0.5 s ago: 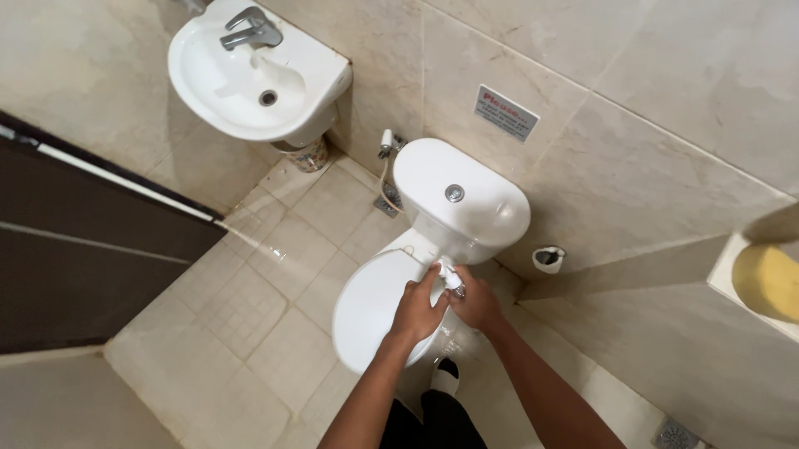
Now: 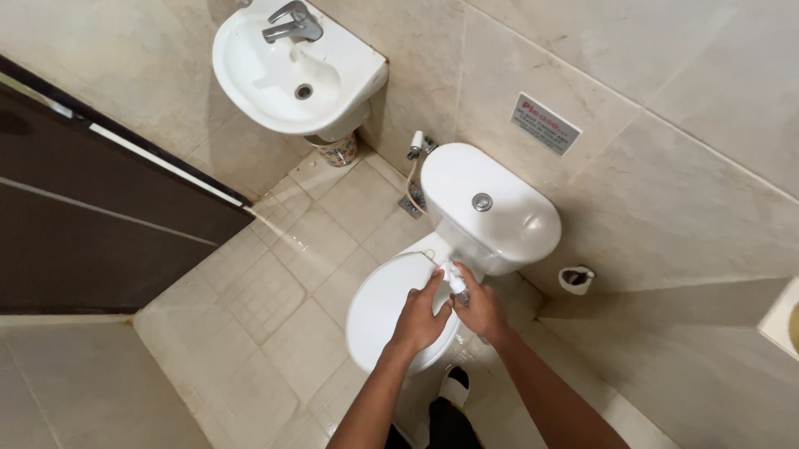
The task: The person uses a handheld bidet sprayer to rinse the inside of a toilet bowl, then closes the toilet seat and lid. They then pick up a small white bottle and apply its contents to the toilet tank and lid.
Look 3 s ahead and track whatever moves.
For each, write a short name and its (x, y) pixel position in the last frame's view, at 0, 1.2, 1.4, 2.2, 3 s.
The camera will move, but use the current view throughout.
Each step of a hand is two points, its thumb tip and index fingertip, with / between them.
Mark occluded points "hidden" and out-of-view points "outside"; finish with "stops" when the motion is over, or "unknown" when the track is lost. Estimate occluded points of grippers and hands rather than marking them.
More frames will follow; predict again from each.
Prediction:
small white bottle: (456, 282) (435, 265) (430, 261) (456, 244) (493, 259)
left hand: (449, 306)/(438, 270) (427, 287)/(419, 255) (427, 284)/(420, 253) (446, 270)/(443, 242) (477, 288)/(482, 258)
right hand: (452, 298)/(456, 260) (430, 275)/(439, 250) (429, 271)/(439, 246) (450, 250)/(465, 221) (485, 258)/(503, 238)

